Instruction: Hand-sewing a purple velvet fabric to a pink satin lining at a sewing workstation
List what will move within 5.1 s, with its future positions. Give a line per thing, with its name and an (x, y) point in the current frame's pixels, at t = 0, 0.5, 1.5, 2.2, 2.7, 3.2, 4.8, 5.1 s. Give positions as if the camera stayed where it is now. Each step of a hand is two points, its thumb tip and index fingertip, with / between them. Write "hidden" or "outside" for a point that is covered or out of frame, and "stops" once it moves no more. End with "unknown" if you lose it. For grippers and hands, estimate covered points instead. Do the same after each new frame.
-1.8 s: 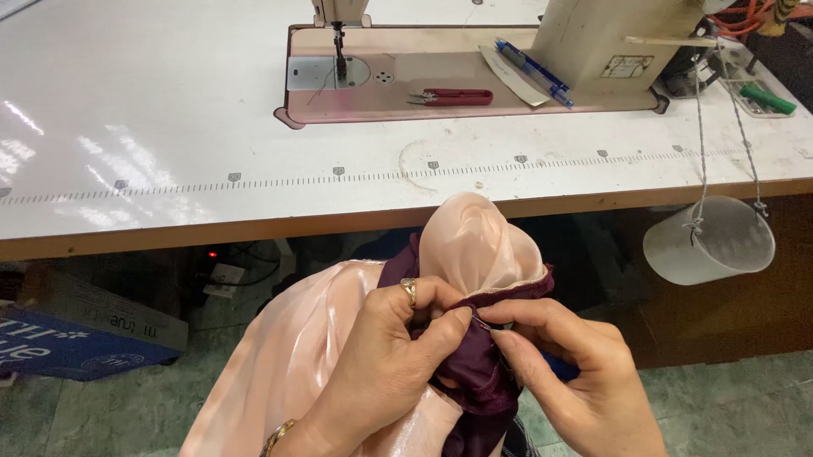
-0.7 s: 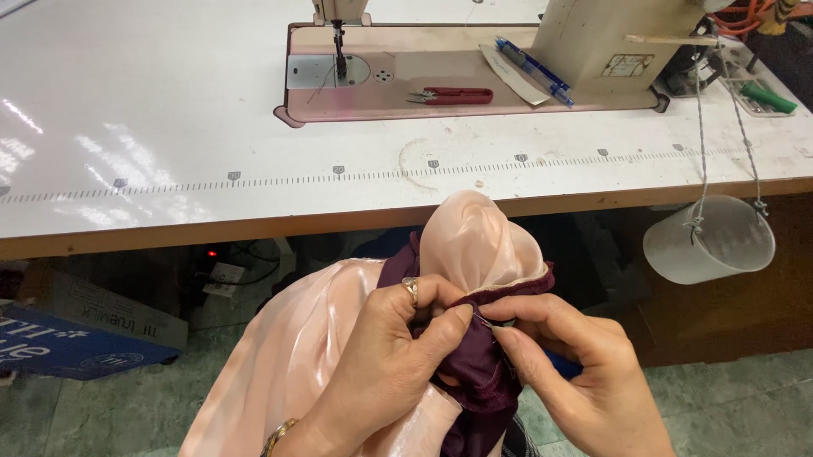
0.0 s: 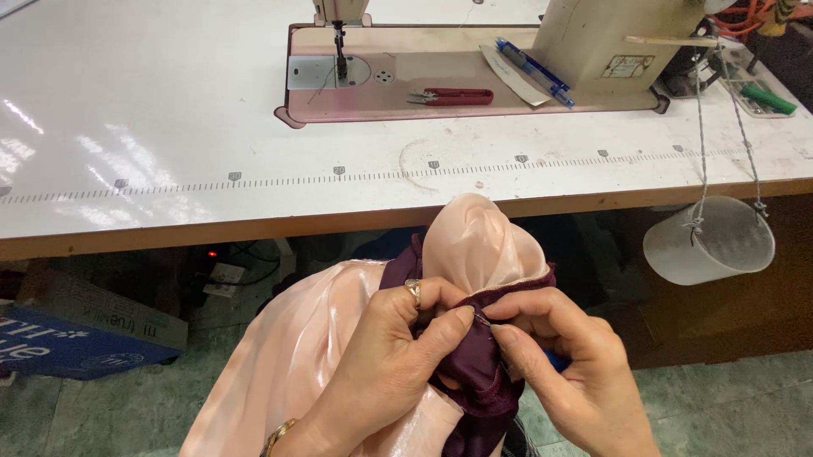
pink satin garment with purple trim: (453, 368) (472, 354) (467, 352) (471, 352) (468, 353) (465, 355) (467, 362) (470, 360)
blue-handled seam ripper: (549, 355) (613, 410) (571, 304) (565, 339) (559, 367) (557, 366) (546, 372) (554, 357)
left hand: (473, 308)/(477, 333) (478, 299)/(482, 324) (465, 317)/(448, 333) (483, 309)/(477, 318) (475, 306)/(481, 318) (472, 308)/(482, 315) (480, 315)/(475, 333) (471, 308)/(477, 317)
right hand: (500, 333)/(490, 319) (625, 423)/(584, 388) (529, 292)/(524, 283) (530, 335)/(500, 320) (515, 337)/(494, 317) (510, 339)/(491, 318) (501, 358)/(502, 347) (571, 406)/(570, 411)

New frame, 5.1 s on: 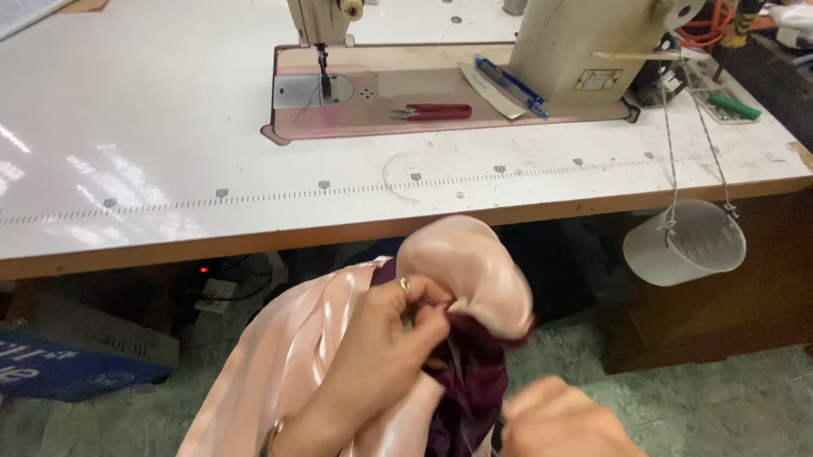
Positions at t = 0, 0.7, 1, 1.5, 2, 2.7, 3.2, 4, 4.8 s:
blue-handled seam ripper: (531, 359) (546, 325) (543, 305) (533, 365) (534, 376) (536, 390) (534, 389) (533, 382) (533, 380)
left hand: (451, 315)/(456, 324) (447, 312)/(450, 324) (438, 318)/(436, 331) (441, 316)/(445, 333) (457, 317)/(452, 327) (457, 320)/(459, 331) stops
right hand: (555, 407)/(554, 412) (503, 320)/(500, 313) (508, 298)/(509, 297) (494, 360)/(489, 346) (629, 334)/(590, 317) (493, 354)/(478, 335) (490, 354)/(477, 337) stops

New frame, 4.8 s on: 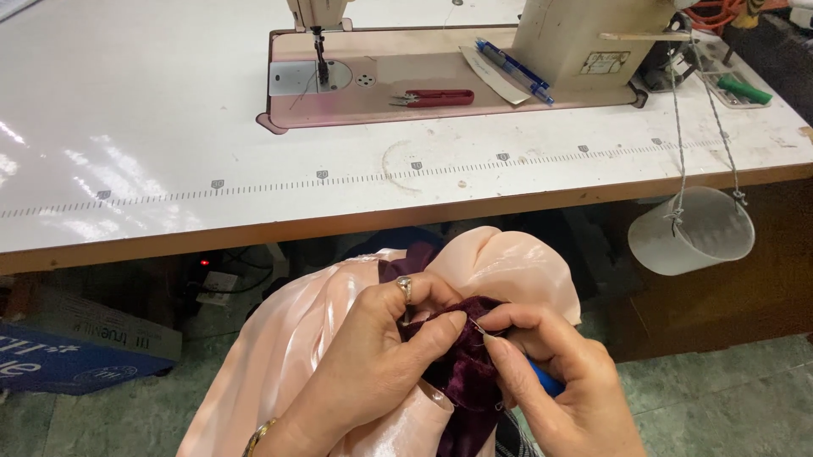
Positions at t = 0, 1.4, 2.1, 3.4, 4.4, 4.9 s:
pink satin garment with purple trim: (450, 366) (460, 374) (468, 353) (477, 330) (469, 251) (415, 329)
blue-handled seam ripper: (539, 373) hidden (627, 347) (613, 349) (651, 207) (540, 239)
left hand: (461, 317)/(465, 329) (473, 326)/(467, 343) (465, 313)/(467, 324) (458, 278)/(482, 240) (409, 245)/(406, 236) (377, 358)/(352, 359)
right hand: (491, 347)/(482, 335) (516, 322)/(510, 319) (550, 342)/(556, 304) (544, 344)/(554, 348) (600, 216)/(601, 211) (496, 243)/(495, 248)

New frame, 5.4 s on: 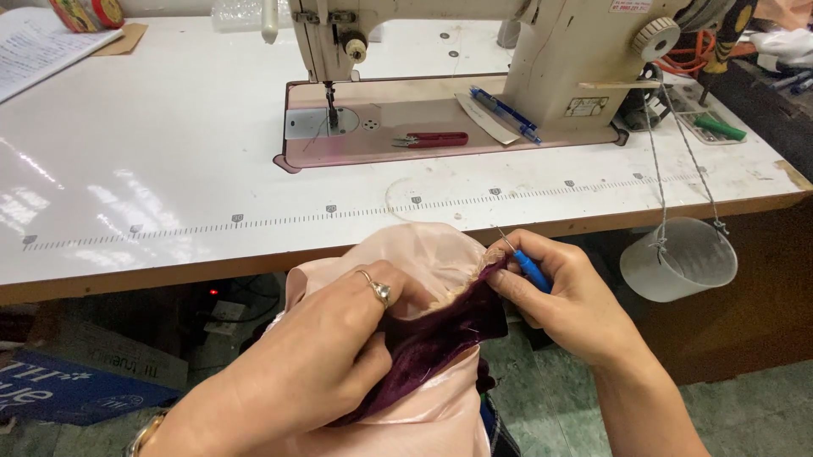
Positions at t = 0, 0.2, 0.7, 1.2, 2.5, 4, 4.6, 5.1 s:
pink satin garment with purple trim: (413, 355) (417, 368) (427, 353) (427, 366) (425, 374) stops
blue-handled seam ripper: (527, 267) (524, 269) (518, 277) (503, 287) (514, 372) stops
left hand: (370, 336)/(410, 322) (419, 333)/(414, 331) (403, 326)/(395, 321) (438, 322)/(432, 336) (441, 323)/(446, 328) (439, 318)/(442, 332) stops
right hand: (487, 273)/(487, 277) (483, 276)/(480, 279) (478, 290)/(475, 296) (474, 298)/(469, 288) (470, 345)/(454, 323) (466, 349)/(451, 326) stops

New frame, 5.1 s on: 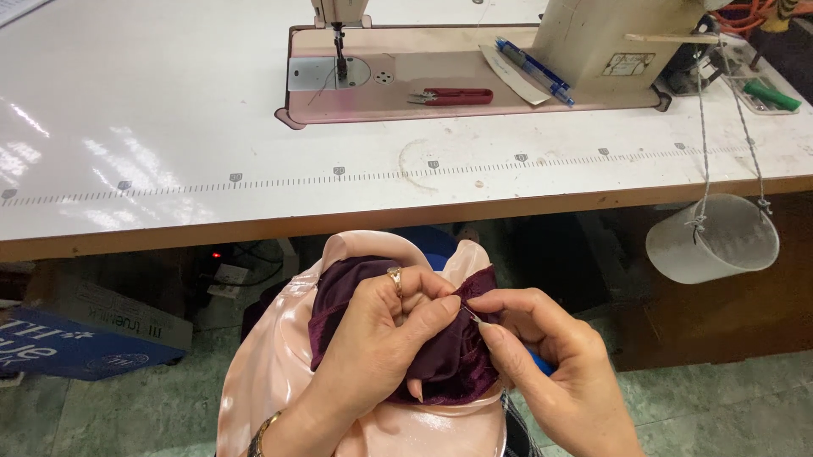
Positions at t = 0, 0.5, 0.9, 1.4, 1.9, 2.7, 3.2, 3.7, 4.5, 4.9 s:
pink satin garment with purple trim: (434, 359) (434, 360) (433, 360) (433, 362) (436, 364) (434, 364) (436, 364) (444, 375) (442, 358) (444, 359)
blue-handled seam ripper: (536, 359) (534, 359) (533, 359) (533, 360) (535, 364) (531, 361) (529, 356) (534, 374) (524, 340) (556, 329)
left hand: (458, 301)/(460, 314) (456, 300)/(458, 310) (456, 301)/(455, 314) (454, 302)/(456, 311) (460, 308)/(457, 316) (459, 307)/(458, 315) (463, 308)/(468, 317) (475, 321)/(471, 339) (461, 300)/(462, 324) (464, 313)/(461, 324)
right hand: (487, 334)/(471, 308) (486, 332)/(470, 311) (484, 331)/(471, 313) (482, 333)/(471, 312) (486, 336)/(471, 312) (481, 335)/(470, 313) (482, 332)/(480, 314) (493, 356)/(492, 343) (483, 332)/(480, 303) (528, 319)/(517, 302)

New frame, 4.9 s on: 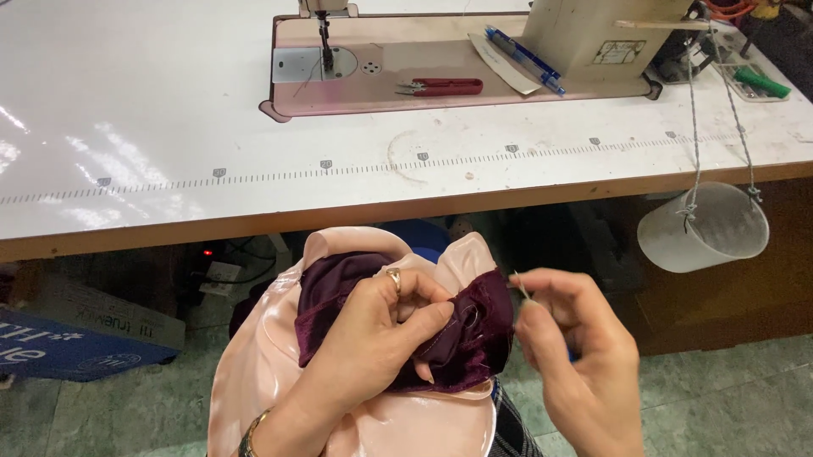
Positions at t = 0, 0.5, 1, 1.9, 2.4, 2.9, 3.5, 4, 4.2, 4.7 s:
blue-handled seam ripper: (546, 320) (524, 370) (525, 371) (521, 368) (522, 367) (518, 363) (513, 364) (545, 351) (528, 324) (536, 310)
left hand: (454, 306)/(452, 317) (453, 305)/(452, 315) (452, 304)/(452, 313) (453, 304)/(452, 314) (454, 309)/(457, 310) (455, 312)/(457, 310) (457, 309)/(456, 314) (459, 303)/(460, 314) (464, 303)/(469, 311) (413, 305)/(390, 301)
right hand: (519, 310)/(507, 294) (478, 345)/(464, 336) (478, 345)/(462, 332) (473, 344)/(461, 335) (474, 340)/(465, 343) (474, 337)/(469, 348) (472, 349)/(470, 350) (498, 349)/(493, 341) (492, 315)/(489, 288) (503, 300)/(500, 301)

